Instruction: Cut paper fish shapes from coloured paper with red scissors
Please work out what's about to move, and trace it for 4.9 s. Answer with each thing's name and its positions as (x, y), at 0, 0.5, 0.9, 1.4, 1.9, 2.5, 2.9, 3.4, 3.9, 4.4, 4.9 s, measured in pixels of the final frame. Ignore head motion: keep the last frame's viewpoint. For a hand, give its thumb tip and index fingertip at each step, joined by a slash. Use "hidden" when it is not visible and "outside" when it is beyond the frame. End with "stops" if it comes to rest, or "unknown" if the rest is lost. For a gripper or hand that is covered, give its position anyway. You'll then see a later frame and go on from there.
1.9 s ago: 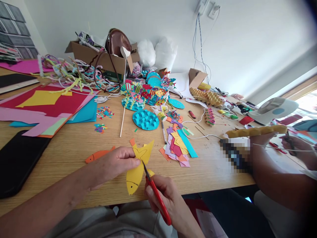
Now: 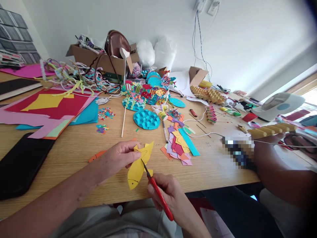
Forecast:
red scissors: (156, 188) (155, 199) (151, 199) (152, 196) (164, 192) (169, 190) (167, 189) (168, 193) (168, 193) (169, 194) (168, 196)
slim yellow paper fish: (136, 171) (140, 174) (141, 177) (148, 170) (162, 167) (167, 167) (165, 167) (166, 170) (166, 171) stops
left hand: (146, 154)/(142, 161) (142, 155)/(140, 158) (142, 157)/(137, 159) (144, 155)/(139, 160) (158, 153)/(153, 158) (160, 153)/(157, 159) (158, 152)/(154, 159) (157, 154)/(155, 161) (157, 153)/(153, 161) (158, 152)/(155, 162) (157, 152)/(156, 162)
right hand: (145, 182)/(155, 199) (146, 183)/(143, 203) (139, 182)/(131, 196) (144, 173)/(131, 184) (155, 169)/(143, 182) (159, 168)/(150, 182) (159, 169)/(152, 184) (155, 169)/(151, 183) (157, 169)/(154, 185) (156, 168)/(154, 186) (154, 169)/(150, 186)

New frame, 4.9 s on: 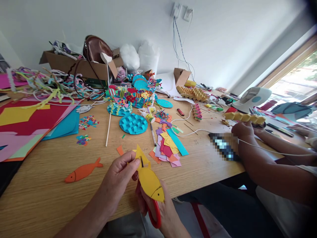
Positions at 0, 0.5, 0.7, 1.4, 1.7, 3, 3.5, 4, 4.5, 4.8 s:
red scissors: (154, 206) (154, 209) (156, 214) (157, 221) (159, 219) (154, 153) (156, 152) (159, 151) (154, 171) (142, 195)
slim yellow paper fish: (150, 182) (149, 184) (151, 188) (150, 194) (148, 195) (118, 185) (118, 174) (118, 161) (105, 160) (104, 159)
left hand: (140, 159)/(140, 171) (141, 161)/(139, 174) (143, 163)/(142, 174) (143, 166)/(140, 178) (143, 166)/(141, 178) (134, 163)/(133, 159) (125, 148)/(127, 149) (132, 171)/(132, 165) (130, 155)/(128, 157) (128, 154)/(129, 158)
right hand: (137, 179)/(135, 199) (137, 184)/(136, 201) (139, 183)/(136, 197) (143, 188)/(137, 199) (143, 189)/(139, 200) (139, 163)/(146, 159) (141, 157)/(148, 155) (144, 153)/(150, 153) (142, 166)/(145, 175) (132, 190)/(142, 207)

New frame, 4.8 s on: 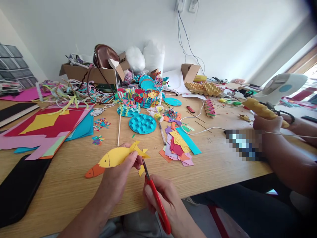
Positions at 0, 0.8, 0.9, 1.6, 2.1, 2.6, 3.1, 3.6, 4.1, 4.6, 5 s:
red scissors: (154, 192) (155, 187) (155, 187) (157, 187) (158, 189) (158, 190) (159, 191) (159, 192) stops
slim yellow paper fish: (116, 157) (121, 158) (121, 158) (123, 160) (123, 159) (123, 157) (125, 158) (125, 158) (126, 157) stops
left hand: (138, 152)/(139, 156) (143, 154)/(142, 156) (142, 153)/(142, 155) (146, 155)/(144, 155) (144, 157)/(145, 159) (144, 158)/(146, 159) (146, 162)/(147, 160) (146, 163)/(147, 165) (144, 163)/(147, 163) (146, 167)/(148, 169) (143, 169)/(148, 172)
right hand: (144, 186)/(154, 203) (144, 177)/(151, 198) (144, 177)/(151, 198) (147, 178)/(155, 201) (146, 183)/(157, 204) (147, 185)/(158, 205) (147, 186)/(159, 206) (148, 187)/(161, 207) (148, 190)/(162, 206) stops

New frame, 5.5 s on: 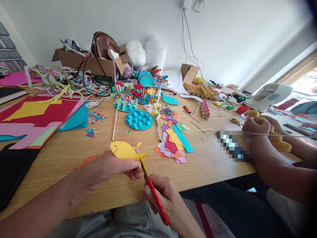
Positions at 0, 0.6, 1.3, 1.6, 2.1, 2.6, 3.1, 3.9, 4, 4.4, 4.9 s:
red scissors: (153, 189) (152, 186) (160, 157) (158, 155) (151, 151) (159, 153) (157, 153) (153, 158) (157, 158) (163, 164) (158, 172)
slim yellow paper fish: (125, 151) (124, 150) (125, 153) (124, 152) (117, 150) (118, 150) (121, 159) (126, 166) (128, 165) (89, 139) (93, 159)
jagged yellow paper offcut: hidden hidden (143, 171) (141, 159) (138, 157) (137, 158) (143, 177) stops
left hand: (140, 165)/(144, 169) (140, 160)/(142, 164) (144, 162)/(143, 165) (140, 158)/(140, 163) (136, 152)/(134, 155) (137, 150)/(136, 153) (120, 143)/(133, 148) (138, 150)/(134, 156) (139, 150)/(135, 156) (96, 125)/(91, 129) (104, 151)/(98, 154)
right hand: (142, 186)/(154, 202) (141, 182)/(152, 196) (141, 162)/(149, 157) (140, 163)/(149, 157) (143, 156)/(147, 154) (142, 156)/(148, 155) (143, 160)/(147, 156) (141, 159)/(146, 162) (142, 159)/(147, 162) (150, 165)/(155, 166) (154, 173)/(157, 178)

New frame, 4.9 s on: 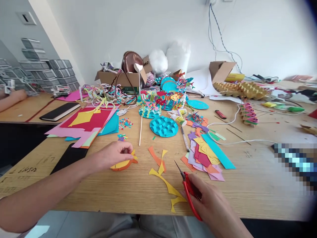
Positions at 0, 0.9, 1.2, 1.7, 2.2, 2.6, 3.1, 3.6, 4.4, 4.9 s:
red scissors: (188, 187) (176, 188) (172, 171) (206, 162) (224, 156) (226, 158) (228, 157) (241, 156) (213, 149) (182, 139)
yellow paper with finned fish outline: (205, 148) (205, 148) (205, 148) (205, 148) (205, 148) (211, 155) (213, 156) (212, 147) (180, 153) (155, 148)
jagged yellow paper offcut: (170, 188) (167, 181) (162, 169) (168, 169) stops
orange paper scrap: (156, 158) (153, 150) (160, 161) stops
left hand: (133, 156)/(129, 158) (157, 168)/(160, 174) (153, 157)/(158, 163) (166, 147)/(166, 153) (192, 148)/(198, 152) (205, 151)/(209, 152) (207, 148)/(209, 153) (209, 135)/(214, 141) (159, 138)/(167, 130) (158, 153)/(158, 152)
right hand: (184, 187)/(188, 194) (179, 189)/(176, 190) (175, 173)/(172, 173) (204, 164)/(204, 168) (224, 159)/(222, 155) (225, 162)/(225, 160) (228, 160)/(227, 159) (238, 156)/(235, 157) (195, 155)/(198, 149) (166, 143)/(169, 143)

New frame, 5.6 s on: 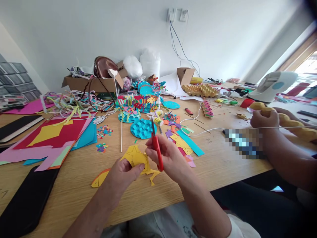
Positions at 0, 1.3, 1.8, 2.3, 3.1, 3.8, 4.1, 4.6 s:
red scissors: (156, 145) (152, 185) (152, 183) (153, 183) (153, 183) (156, 186) stops
yellow paper with finned fish outline: (135, 157) (126, 153) (128, 154) (128, 154) (128, 155) (130, 157) stops
left hand: (146, 164)/(143, 165) (139, 152)/(139, 157) (140, 153)/(140, 158) (140, 153)/(140, 158) (143, 156)/(141, 158) (145, 158)/(145, 162) (145, 159)/(146, 162) (145, 160)/(147, 164)
right hand: (144, 153)/(147, 150) (143, 178)/(149, 192) (144, 176)/(148, 193) (145, 177)/(148, 194) (145, 178)/(152, 195) (148, 178)/(153, 197) (149, 179)/(154, 198) (148, 181)/(156, 200)

